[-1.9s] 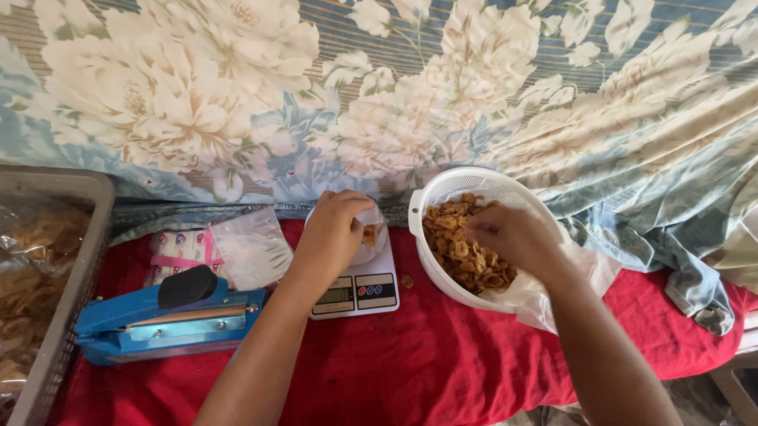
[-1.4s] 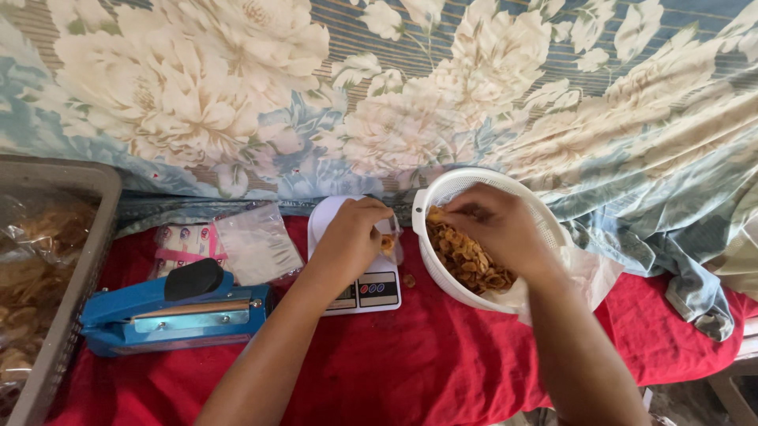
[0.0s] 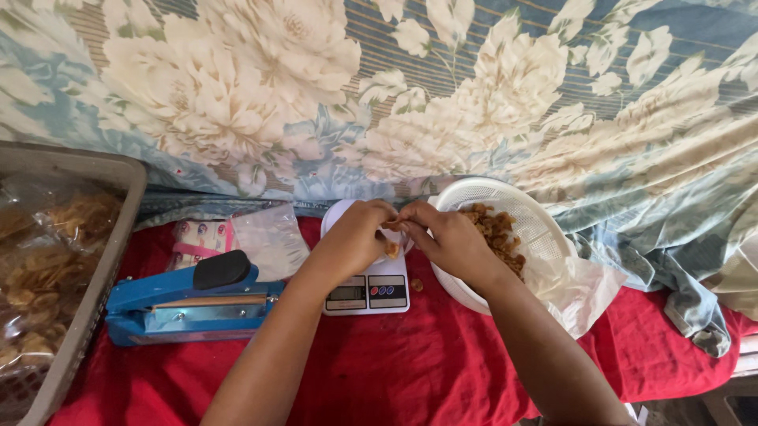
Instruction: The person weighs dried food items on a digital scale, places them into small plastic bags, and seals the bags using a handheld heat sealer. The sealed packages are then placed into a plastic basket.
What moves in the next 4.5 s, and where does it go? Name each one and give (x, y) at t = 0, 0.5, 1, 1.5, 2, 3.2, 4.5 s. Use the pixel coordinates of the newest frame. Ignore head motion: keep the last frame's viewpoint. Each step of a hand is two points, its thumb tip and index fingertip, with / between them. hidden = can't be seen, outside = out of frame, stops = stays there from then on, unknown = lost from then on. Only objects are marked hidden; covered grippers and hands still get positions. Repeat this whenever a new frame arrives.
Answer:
left hand: (390, 243)/(400, 221) (376, 223)/(391, 202) (375, 224)/(391, 203) (374, 222)/(391, 201) (387, 237)/(403, 215) (387, 241)/(404, 210) (375, 235)/(388, 203)
right hand: (405, 226)/(404, 216) (470, 258)/(478, 223) (499, 239)/(494, 220) (500, 260)/(501, 259) (468, 233)/(467, 222) (439, 233)/(437, 219) (463, 255)/(457, 243)

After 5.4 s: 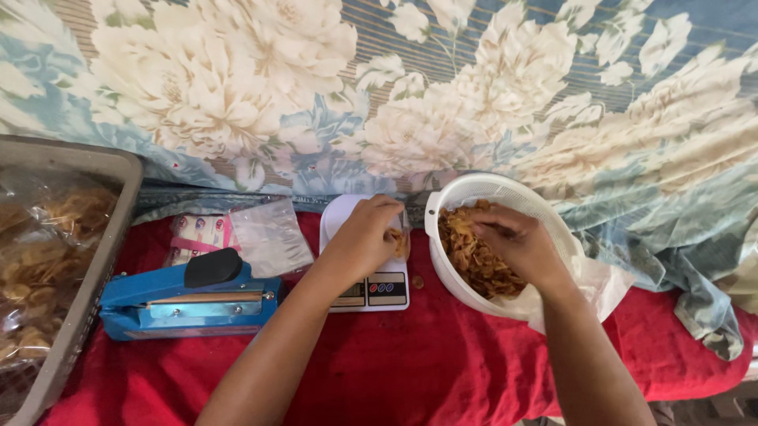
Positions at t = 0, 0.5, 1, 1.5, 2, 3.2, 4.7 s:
small clear plastic bag of dried chips: (397, 238) (381, 229) (380, 228) (389, 234) (386, 226) (390, 227) (384, 236)
left hand: (390, 240)/(401, 206) (378, 232)/(390, 206) (374, 232)/(388, 202) (377, 238)/(396, 209) (378, 229)/(396, 199) (379, 231)/(398, 197) (372, 239)/(394, 212)
right hand: (475, 230)/(470, 221) (443, 211)/(426, 194) (486, 219)/(485, 214) (413, 220)/(401, 208) (473, 285)/(485, 227) (495, 228)/(496, 210) (407, 234)/(388, 225)

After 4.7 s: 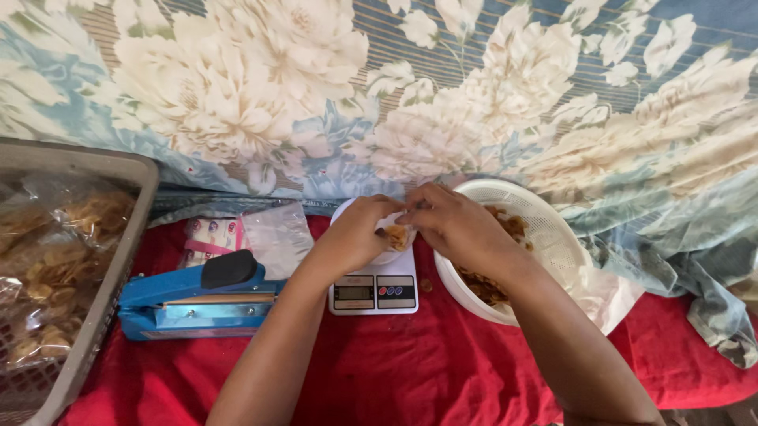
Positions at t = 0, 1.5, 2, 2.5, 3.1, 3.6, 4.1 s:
small clear plastic bag of dried chips: (397, 234) (380, 230) (372, 238) (363, 237) stops
left hand: (384, 237)/(406, 211) (363, 257)/(382, 242) (346, 253)/(361, 227) (355, 274)/(368, 250) (353, 265)/(361, 258) (351, 268)/(367, 248) (354, 267)/(365, 246)
right hand: (420, 232)/(401, 223) (443, 269)/(434, 236) (464, 279)/(448, 241) (406, 266)/(375, 246) (403, 262)/(386, 253) (404, 263)/(395, 252) (491, 229)/(488, 223)

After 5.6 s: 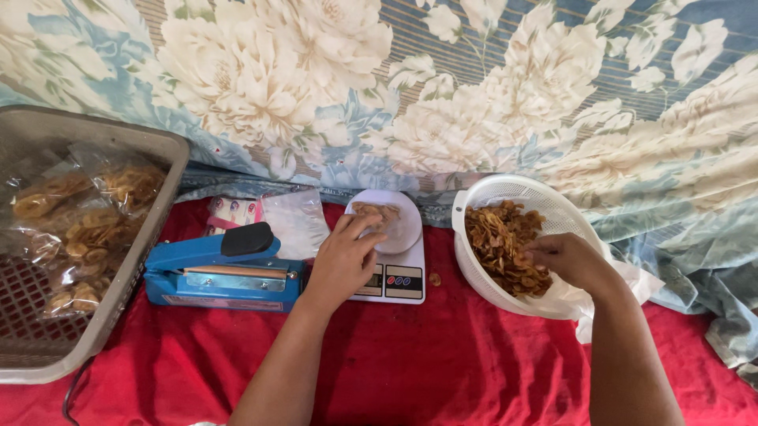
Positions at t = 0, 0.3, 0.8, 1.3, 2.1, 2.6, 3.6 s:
small clear plastic bag of dried chips: (381, 220) (380, 221) (382, 222) (381, 220) (387, 234) (394, 253) (399, 173)
left hand: (371, 252)/(382, 237) (369, 249)/(381, 231) (365, 246)/(377, 229) (368, 248)/(378, 239) (357, 243)/(363, 222) (375, 248)/(365, 241) (383, 141)/(382, 140)
right hand: (529, 257)/(524, 252) (483, 262)/(476, 258) (419, 254)/(419, 246) (511, 235)/(505, 219) (412, 240)/(419, 236) (415, 234)/(421, 230) (425, 171)/(422, 159)

